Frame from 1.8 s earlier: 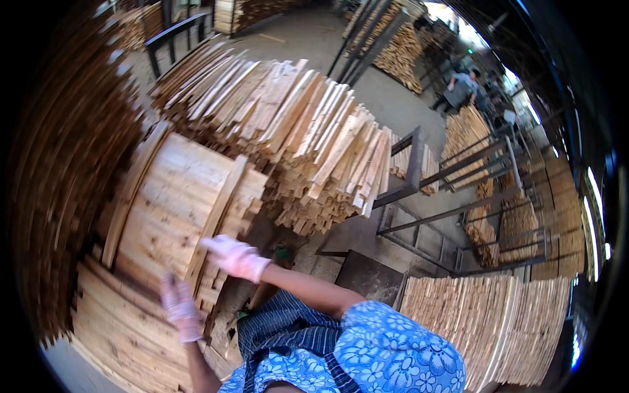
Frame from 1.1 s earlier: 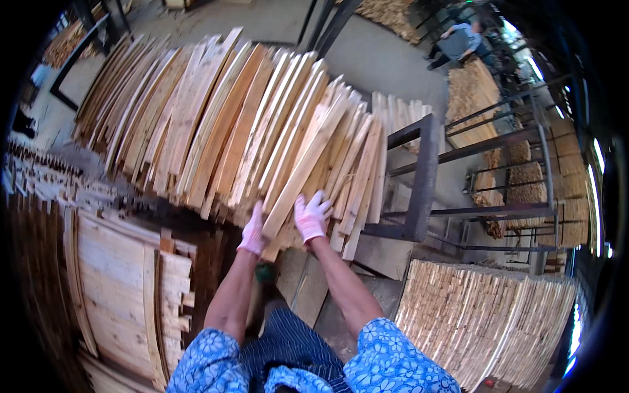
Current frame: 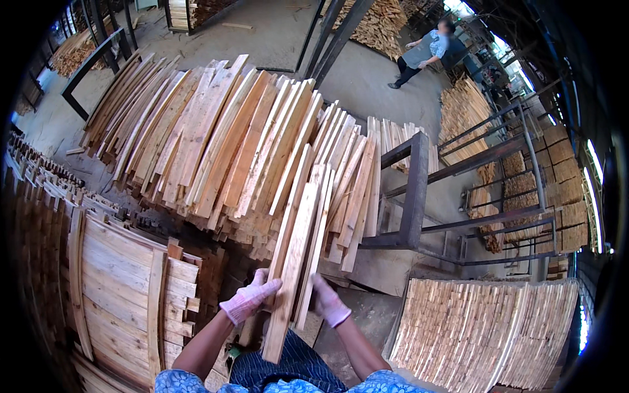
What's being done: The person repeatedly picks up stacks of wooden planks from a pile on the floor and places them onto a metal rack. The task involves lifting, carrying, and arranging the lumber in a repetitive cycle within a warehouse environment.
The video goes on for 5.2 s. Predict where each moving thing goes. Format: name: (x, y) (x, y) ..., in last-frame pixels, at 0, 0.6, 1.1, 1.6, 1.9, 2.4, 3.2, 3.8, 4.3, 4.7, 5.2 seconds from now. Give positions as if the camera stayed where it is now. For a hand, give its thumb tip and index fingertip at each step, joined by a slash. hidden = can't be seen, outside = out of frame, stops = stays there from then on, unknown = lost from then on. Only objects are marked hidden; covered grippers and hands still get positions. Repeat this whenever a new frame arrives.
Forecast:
small bundle of wooden planks: (300, 246) (280, 240) (259, 306) (129, 323) (119, 323) (124, 300) (110, 308) (123, 304) (119, 316) (119, 345) (119, 345)
left hand: (281, 275)/(270, 264) (284, 263)/(264, 235) (265, 331)/(247, 297) (143, 346)/(138, 322) (160, 358)/(160, 357) (156, 376)/(144, 379) (118, 309)/(102, 304) (120, 314)/(119, 319) (125, 314)/(128, 318) (122, 351)/(124, 357) (127, 360)/(114, 362)
right hand: (306, 269)/(299, 257) (300, 231)/(298, 218) (273, 294)/(271, 279) (131, 309)/(130, 276) (137, 304)/(123, 268) (134, 287)/(131, 261) (126, 309)/(111, 280) (122, 281)/(121, 250) (124, 321)/(121, 284) (124, 339)/(113, 306) (122, 321)/(119, 293)

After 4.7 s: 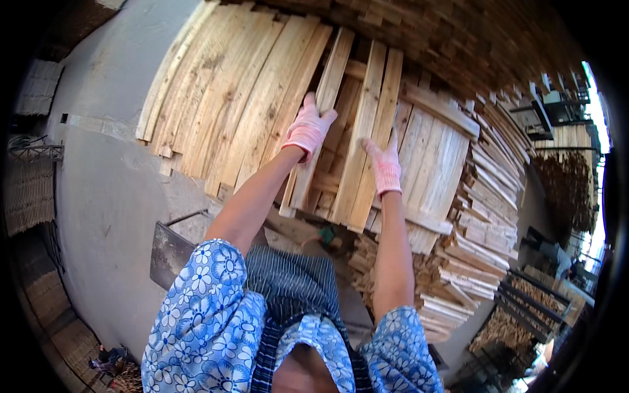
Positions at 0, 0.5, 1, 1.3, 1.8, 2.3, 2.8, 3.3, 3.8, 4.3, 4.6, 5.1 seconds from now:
small bundle of wooden planks: (359, 133) (360, 132) (357, 144) (364, 128) (348, 127) (335, 130) (374, 155) hidden hidden hidden hidden hidden
large bundle of wooden planks: (429, 322) (429, 322) (429, 322) (429, 322) (429, 322) (429, 322) (429, 322) (426, 315) (431, 320) (430, 319) (420, 317) (405, 314)
left hand: (334, 119)/(310, 104) (318, 117)/(317, 95) (343, 149)/(343, 125) (356, 154)/(355, 129) (204, 87)/(194, 74) (148, 99)/(148, 96) (374, 264)/(388, 255) (408, 302)/(423, 287) (401, 313)/(416, 297) (419, 315)/(422, 289) (398, 309)/(402, 281) (390, 305)/(391, 287)
right hand: (363, 142)/(390, 131) (384, 149)/(398, 142) (400, 156)/(414, 154) (390, 144)/(401, 142) (353, 138)/(369, 131) (336, 126)/(359, 124) (426, 279)/(436, 279) (400, 337)/(392, 342) (411, 334)/(402, 334) (415, 327)/(404, 322) (392, 320)/(389, 313) (384, 324)/(375, 307)

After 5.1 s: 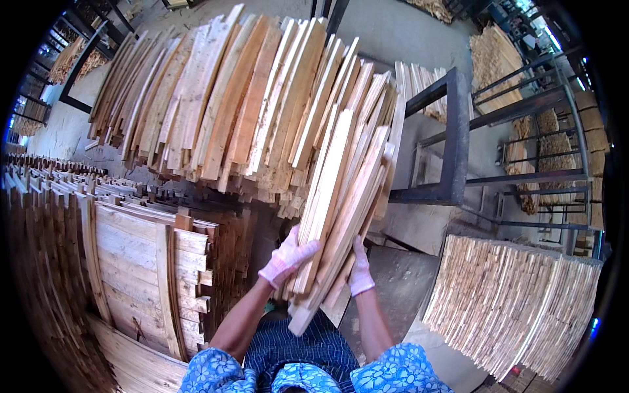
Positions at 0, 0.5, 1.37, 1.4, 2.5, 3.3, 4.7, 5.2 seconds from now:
large bundle of wooden planks: (339, 208) (211, 268) (131, 294) (132, 294) (142, 361) (136, 334) (137, 290) (141, 283)
left hand: (318, 247)/(304, 227) (238, 314)/(211, 279) (149, 309)/(146, 323) (151, 308)/(147, 323) (176, 386)/(180, 386) (185, 375)/(174, 380) (141, 296)/(139, 300) (153, 291)/(153, 294)
right hand: (359, 238)/(342, 235) (283, 276)/(277, 248) (145, 241)/(139, 219) (144, 244)/(137, 220) (148, 332)/(133, 316) (141, 318)/(127, 298) (143, 275)/(128, 262) (125, 269)/(123, 253)

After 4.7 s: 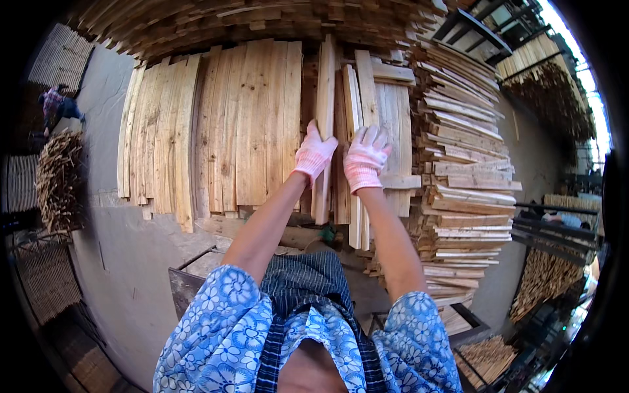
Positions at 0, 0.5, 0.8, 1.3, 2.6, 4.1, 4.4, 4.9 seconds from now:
large bundle of wooden planks: (342, 140) (349, 142) (346, 122) (343, 131) stops
wooden spacer slats: (185, 140) (185, 140) (185, 140) (187, 144) (209, 136) (153, 69) (168, 69) (168, 69)
wooden spacer slats: hidden hidden hidden hidden (187, 225) (204, 223) (164, 232) (167, 180)
left hand: (333, 142)/(310, 125) (332, 149)/(313, 137) (330, 148)/(316, 131) (202, 147)/(182, 138) (188, 224)/(193, 218) (200, 223)/(211, 218) (166, 236)/(181, 222) (158, 199)/(149, 178)
right hand: (355, 145)/(365, 130) (365, 129)/(375, 126) (342, 128)/(353, 108) (333, 142)/(339, 117) (262, 151)/(241, 136) (182, 75)/(168, 71) (183, 242)/(171, 221) (208, 193)/(185, 182)

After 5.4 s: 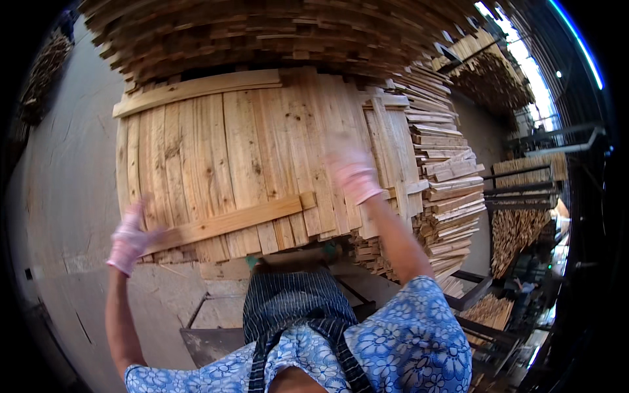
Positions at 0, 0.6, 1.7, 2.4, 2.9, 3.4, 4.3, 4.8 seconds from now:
wooden spacer slats: (226, 223) (195, 221) stops
bundle of wooden planks: hidden hidden (458, 167) (463, 176) (468, 204) (444, 226) (246, 166) (241, 170)
left hand: (152, 222)/(142, 195) (115, 166)/(107, 163) (441, 179)/(424, 161) (456, 182)/(431, 170) (466, 212)/(442, 203) (443, 230)/(424, 218) (248, 204)/(204, 188) (273, 202)/(243, 178)
right hand: (331, 159)/(331, 147) (360, 139)/(361, 130) (436, 198)/(420, 194) (451, 201)/(436, 196) (471, 225)/(456, 222) (457, 239)/(447, 234) (264, 167)/(279, 151) (284, 166)/(292, 159)

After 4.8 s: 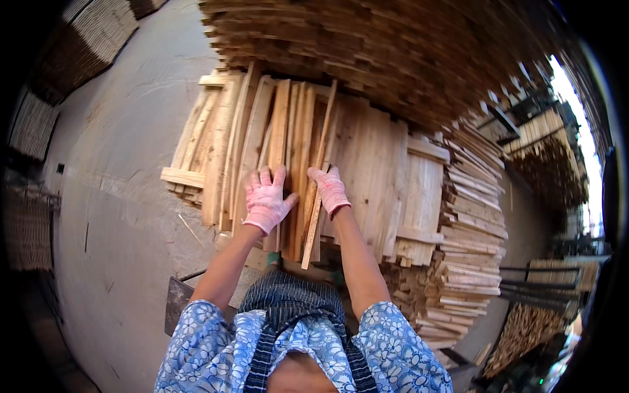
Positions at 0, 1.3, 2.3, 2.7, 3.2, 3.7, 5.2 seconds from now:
bundle of wooden planks: (275, 157) (262, 159) (363, 193) (391, 199) (242, 151) (247, 159) (254, 141)
left hand: (290, 193)/(274, 163) (296, 198)/(286, 167) (379, 210)/(358, 183) (392, 218)/(386, 206) (270, 180)/(252, 153) (275, 177)/(248, 154) (261, 175)/(258, 147)
right hand: (311, 168)/(322, 168) (403, 197)/(408, 198) (418, 193)/(435, 182) (405, 186)/(414, 175) (401, 197)/(416, 177) (414, 194)/(417, 184) (419, 212)/(427, 197)

